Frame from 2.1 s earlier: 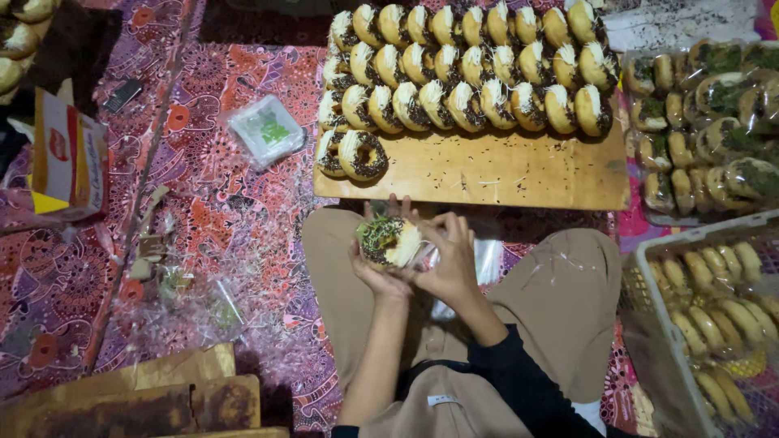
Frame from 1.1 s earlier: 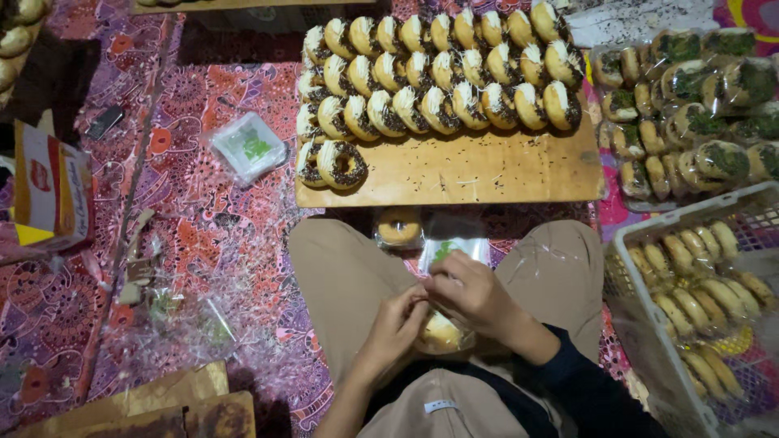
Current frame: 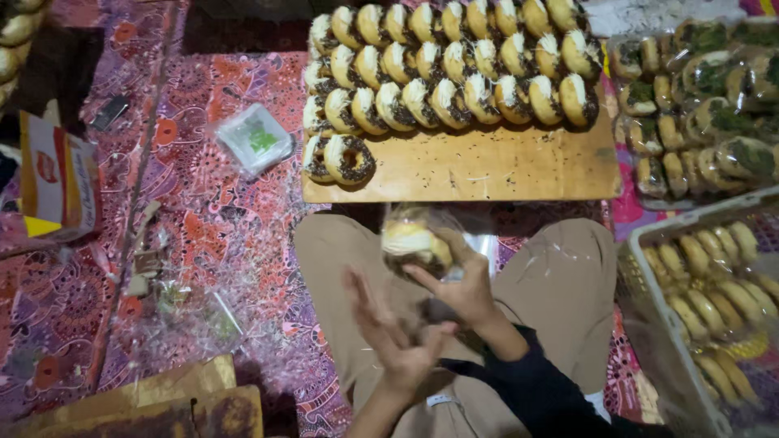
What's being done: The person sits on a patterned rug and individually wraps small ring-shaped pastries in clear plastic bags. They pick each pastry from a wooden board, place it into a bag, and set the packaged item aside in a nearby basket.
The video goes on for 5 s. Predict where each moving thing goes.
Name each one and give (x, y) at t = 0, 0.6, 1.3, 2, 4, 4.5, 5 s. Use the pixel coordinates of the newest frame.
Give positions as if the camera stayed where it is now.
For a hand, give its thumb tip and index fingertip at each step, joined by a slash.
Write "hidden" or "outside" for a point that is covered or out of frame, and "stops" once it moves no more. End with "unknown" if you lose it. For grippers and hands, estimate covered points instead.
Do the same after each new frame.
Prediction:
ring pastry with chocolate and cheese topping: (415, 247) (398, 302) (381, 260) (416, 220) hidden hidden hidden
clear plastic bag with green print: (416, 245) (398, 298) (381, 260) (416, 220) hidden hidden hidden
clear plastic bag with green print: (477, 252) (477, 252) (477, 252) (477, 252) (477, 252) (453, 247) (470, 211)
left hand: (413, 302)/(363, 265) (368, 256)/(374, 268) (364, 265)/(359, 275) (403, 203)/(393, 209) (414, 258)/(419, 257) (398, 271)/(405, 269) (486, 252)/(495, 230)
right hand: (414, 270)/(425, 238) (423, 249)/(417, 251) (400, 254)/(408, 258) (426, 208)/(423, 218) (540, 252)/(539, 239) (459, 229)/(468, 224) (462, 242)/(465, 216)

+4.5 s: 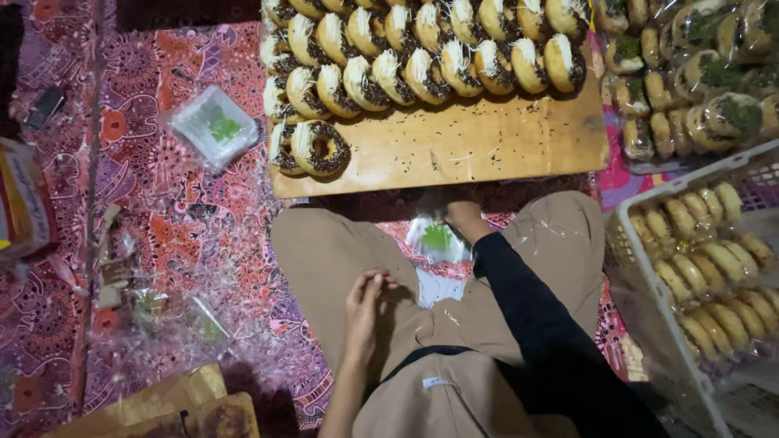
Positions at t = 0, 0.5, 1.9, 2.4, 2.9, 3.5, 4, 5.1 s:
ring pastry with chocolate and cheese topping: (320, 148) (320, 148) (365, 176) (349, 241) (422, 306) (431, 307) (380, 246) (388, 309)
clear plastic bag with green print: (437, 236) (449, 210) (290, 237) (346, 242) (422, 305) (435, 306) (380, 247) (388, 310)
left hand: (378, 280)/(386, 276) (469, 257)/(477, 234) (251, 251)/(274, 224) (319, 247)/(330, 195) (383, 254)/(380, 229) (412, 280)/(416, 276) (380, 303)/(331, 268) (295, 284)/(312, 278)
right hand: (441, 219)/(450, 212) (444, 244)/(445, 216) (359, 204)/(386, 155) (366, 269)/(377, 217) (411, 284)/(403, 273) (433, 269)/(426, 251) (393, 278)/(398, 232) (393, 314)/(384, 276)

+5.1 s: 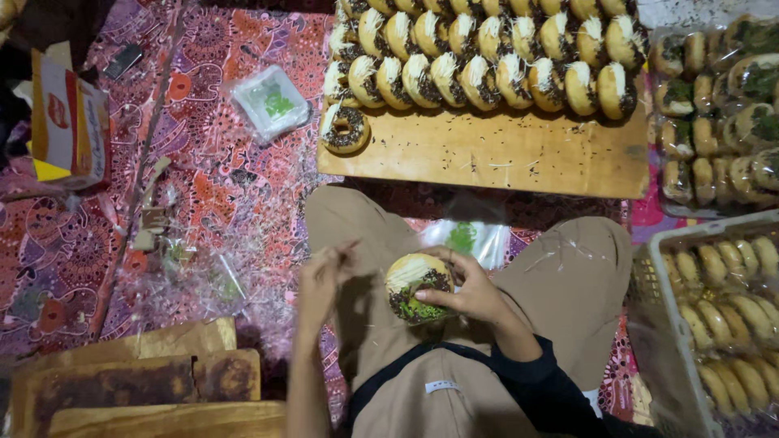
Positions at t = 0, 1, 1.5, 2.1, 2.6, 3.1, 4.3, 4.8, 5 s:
ring pastry with chocolate and cheese topping: (419, 287) (393, 305) (368, 247) (400, 207) (418, 201) stops
ring pastry with chocolate and cheese topping: (344, 129) (344, 129) (344, 129) (344, 129) (344, 129) (344, 129) (409, 202) (411, 222) (411, 216)
clear plastic bag with green print: (419, 287) (393, 303) (368, 247) (400, 207) (418, 201) stops
clear plastic bag with green print: (465, 240) (465, 240) (465, 240) (463, 236) (464, 219) (369, 206) (332, 203) (403, 216) (408, 215)
left hand: (330, 250)/(345, 250) (363, 255)/(370, 262) (336, 239)/(337, 240) (384, 218)/(377, 225) (464, 218)/(454, 208) (340, 200)/(352, 192) (300, 211)/(323, 196) (360, 211)/(378, 188) (377, 211)/(383, 173)
right hand: (419, 295)/(415, 259) (418, 292)/(410, 279) (402, 230)/(401, 227) (471, 224)/(486, 221) (473, 241)/(473, 234) (383, 251)/(372, 212) (411, 227)/(432, 183) (425, 253)/(444, 206) (418, 244)/(440, 197)

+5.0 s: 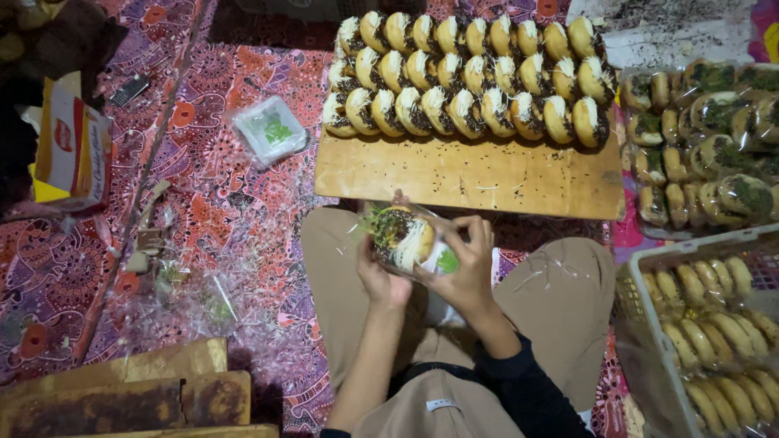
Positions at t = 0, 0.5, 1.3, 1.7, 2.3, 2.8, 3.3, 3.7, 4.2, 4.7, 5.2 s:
ring pastry with chocolate and cheese topping: (400, 236) (417, 247) (444, 336) (385, 249) (418, 313) (364, 260) (409, 227) stops
ring pastry with chocolate and cheese topping: (590, 122) (590, 122) (590, 122) (590, 122) (590, 122) (590, 122) (590, 122) (590, 122) (590, 122) (594, 110) (568, 180)
clear plastic bag with green print: (398, 234) (419, 247) (449, 334) (386, 249) (419, 311) (364, 260) (409, 227) stops
clear plastic bag with green print: (452, 260) (452, 260) (452, 260) (452, 260) (452, 260) (452, 260) (455, 256) (463, 240) (535, 205) (468, 167) (414, 202)
left hand: (369, 232)/(374, 196) (402, 238)/(431, 225) (443, 298)/(444, 299) (365, 254)/(358, 230) (400, 256)/(410, 259) (344, 257)/(341, 264) (396, 228)/(389, 214) (444, 242)/(421, 219) (538, 267)/(559, 246) (407, 176)/(415, 174) (349, 212)/(365, 204)
right hand: (408, 263)/(428, 217) (437, 312)/(425, 292) (451, 298)/(439, 277) (464, 279)/(474, 241) (437, 264)/(424, 271) (396, 263)/(394, 267) (468, 240)/(470, 237) (463, 249)/(465, 246) (508, 247)/(521, 212) (568, 120)/(607, 118) (570, 201)/(624, 158)

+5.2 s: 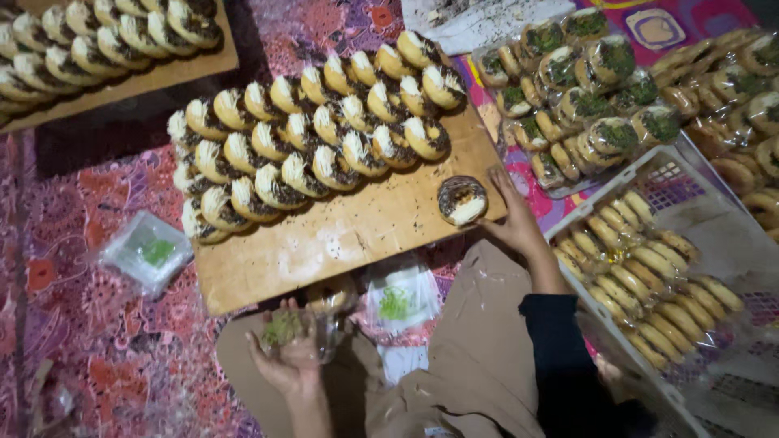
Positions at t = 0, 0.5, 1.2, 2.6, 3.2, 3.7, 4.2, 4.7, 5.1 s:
ring pastry with chocolate and cheese topping: (463, 201) (377, 316) (379, 390) (344, 415) (306, 346) (317, 312) stops
clear plastic bag with green print: (292, 331) (306, 323) (371, 406) (337, 421) (304, 348) (316, 313) (318, 306) stops
clear plastic bag with green print: (400, 299) (400, 299) (400, 299) (400, 299) (400, 299) (391, 311) (384, 308) (428, 284) (333, 303)
left hand: (249, 336)/(268, 314) (264, 336)/(292, 299) (311, 373)/(319, 340) (278, 415)/(291, 392) (269, 373)/(271, 382) (314, 326)/(300, 322) (422, 316)/(419, 304) (455, 335)/(466, 309) (313, 290)/(324, 281)
right hand: (469, 228)/(499, 170) (386, 345)/(394, 291) (373, 399)/(360, 390) (343, 378)/(338, 379) (342, 333)/(344, 341) (394, 290)/(392, 274) (420, 338)/(419, 332) (435, 319)/(425, 293) (387, 282)/(387, 246)

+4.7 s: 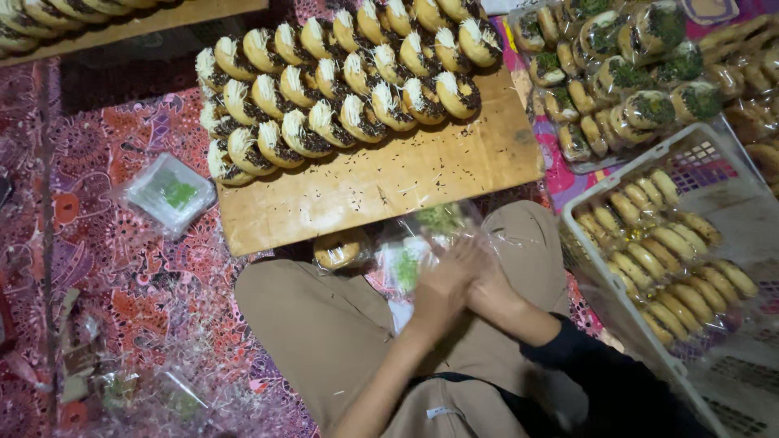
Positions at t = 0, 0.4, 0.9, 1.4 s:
ring pastry with chocolate and cheese topping: (458, 95) (458, 95) (473, 126) (452, 151)
clear plastic bag with green print: (446, 225) (350, 238) (296, 276) (314, 273)
left hand: (470, 276)/(483, 249) (330, 229)/(341, 221) (270, 277)/(287, 260) (281, 276)/(300, 254)
right hand: (450, 263)/(441, 237) (406, 221)/(407, 187) (463, 144)/(505, 87) (437, 172)/(465, 134)

